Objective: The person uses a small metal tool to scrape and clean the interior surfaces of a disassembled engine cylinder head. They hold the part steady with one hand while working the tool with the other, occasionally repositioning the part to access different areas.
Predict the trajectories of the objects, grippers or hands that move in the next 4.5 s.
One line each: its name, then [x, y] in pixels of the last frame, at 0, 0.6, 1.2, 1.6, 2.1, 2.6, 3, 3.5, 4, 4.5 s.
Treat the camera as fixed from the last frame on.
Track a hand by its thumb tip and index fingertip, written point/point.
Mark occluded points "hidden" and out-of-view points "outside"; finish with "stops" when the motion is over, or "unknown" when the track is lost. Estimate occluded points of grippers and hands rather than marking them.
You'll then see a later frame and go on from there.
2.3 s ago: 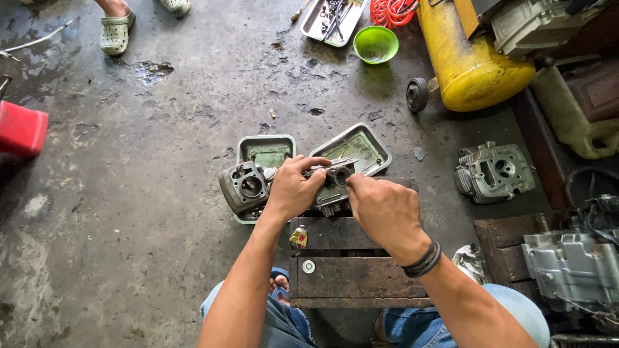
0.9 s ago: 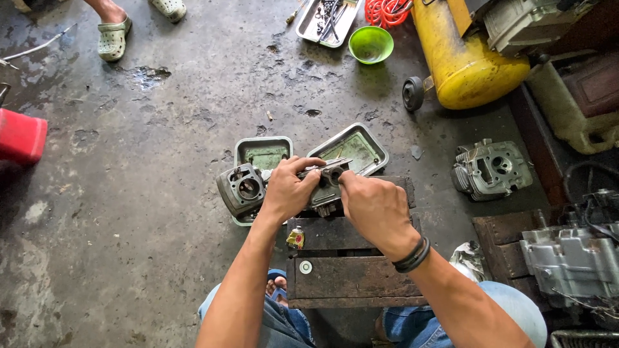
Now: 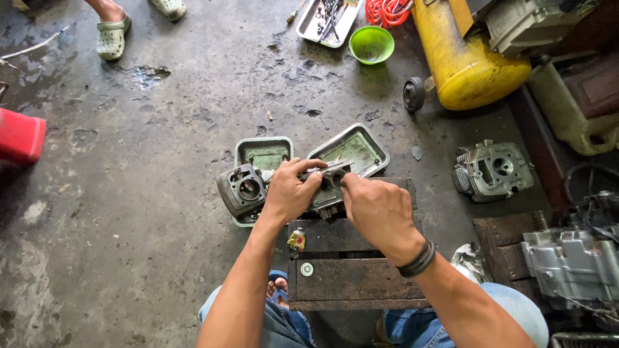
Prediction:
right hand: [345, 189]/[349, 191] [349, 188]/[354, 194] [348, 188]/[358, 197] [353, 184]/[361, 194] [357, 183]/[358, 189] [356, 185]/[358, 194] [359, 187]/[357, 194] [355, 186]/[353, 192] [352, 191]/[355, 187] [357, 189]/[358, 182]

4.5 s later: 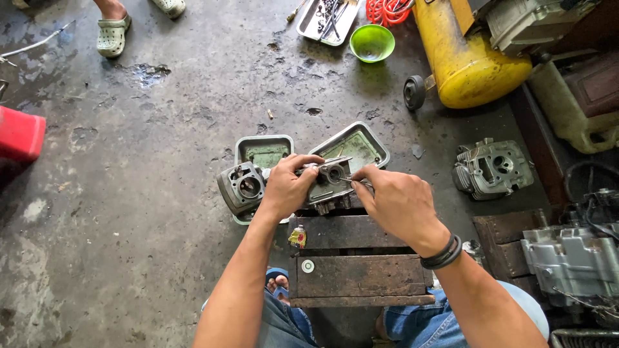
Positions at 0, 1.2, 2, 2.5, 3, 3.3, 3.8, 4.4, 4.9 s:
right hand: [358, 186]/[360, 180] [349, 187]/[352, 185] [347, 185]/[353, 184] [345, 188]/[352, 192] [348, 188]/[354, 188] stops

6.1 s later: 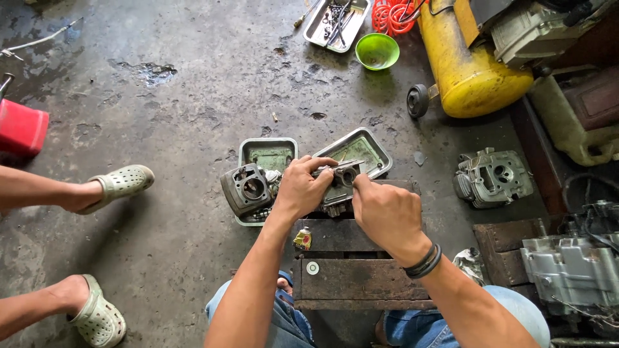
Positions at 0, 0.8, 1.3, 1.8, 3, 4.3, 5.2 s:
right hand: [359, 193]/[361, 191] [360, 191]/[364, 190] [357, 191]/[363, 192] [358, 188]/[368, 192] [371, 189]/[364, 192] stops

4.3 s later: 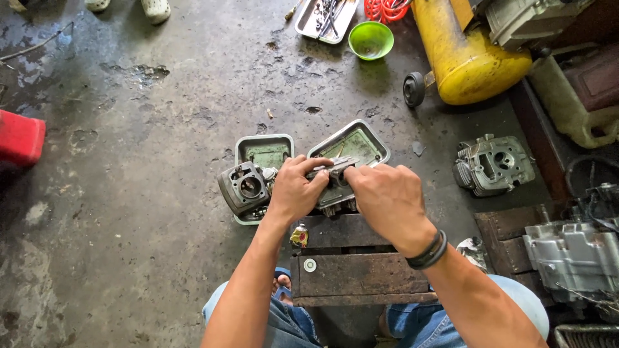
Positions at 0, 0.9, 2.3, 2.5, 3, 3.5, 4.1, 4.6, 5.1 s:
thin metal scraping tool: hidden hidden hidden hidden hidden hidden hidden [382, 155] [369, 169]
left hand: [325, 175]/[332, 163] [325, 176]/[332, 163] [324, 176]/[331, 163] [325, 175]/[331, 163] [327, 177]/[333, 165] [327, 178]/[333, 167] [325, 174]/[331, 163] [318, 168]/[325, 157] [309, 162]/[312, 155]
right hand: [367, 183]/[357, 187] [366, 185]/[356, 186] [367, 184]/[359, 191] [368, 184]/[360, 189] [368, 188]/[359, 192] [370, 190]/[360, 191] [366, 185]/[357, 186] [391, 167]/[376, 159] [372, 172]/[372, 172]

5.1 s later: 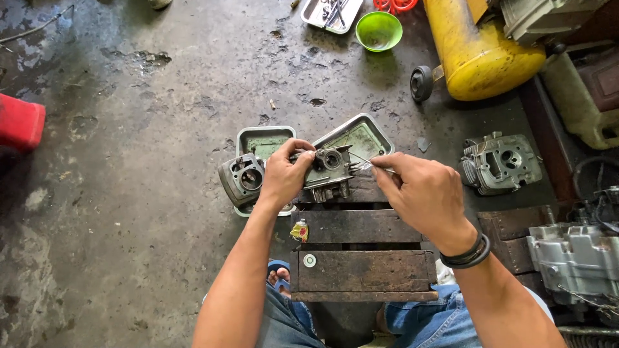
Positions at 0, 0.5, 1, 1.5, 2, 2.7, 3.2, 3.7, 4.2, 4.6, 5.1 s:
thin metal scraping tool: [373, 164] [367, 156] [370, 149] [379, 137] [349, 167] [344, 174] [343, 175] [343, 173] [345, 173] [343, 174] [342, 177]
right hand: [376, 168]/[376, 167] [381, 162]/[369, 153] [377, 163]/[370, 146] [392, 141]/[384, 134] [344, 167]/[340, 164] [341, 183]/[336, 180] [341, 183]/[336, 182] [344, 178]/[338, 176] [345, 178]/[342, 176] [342, 180]/[340, 177] [338, 178]/[337, 175]

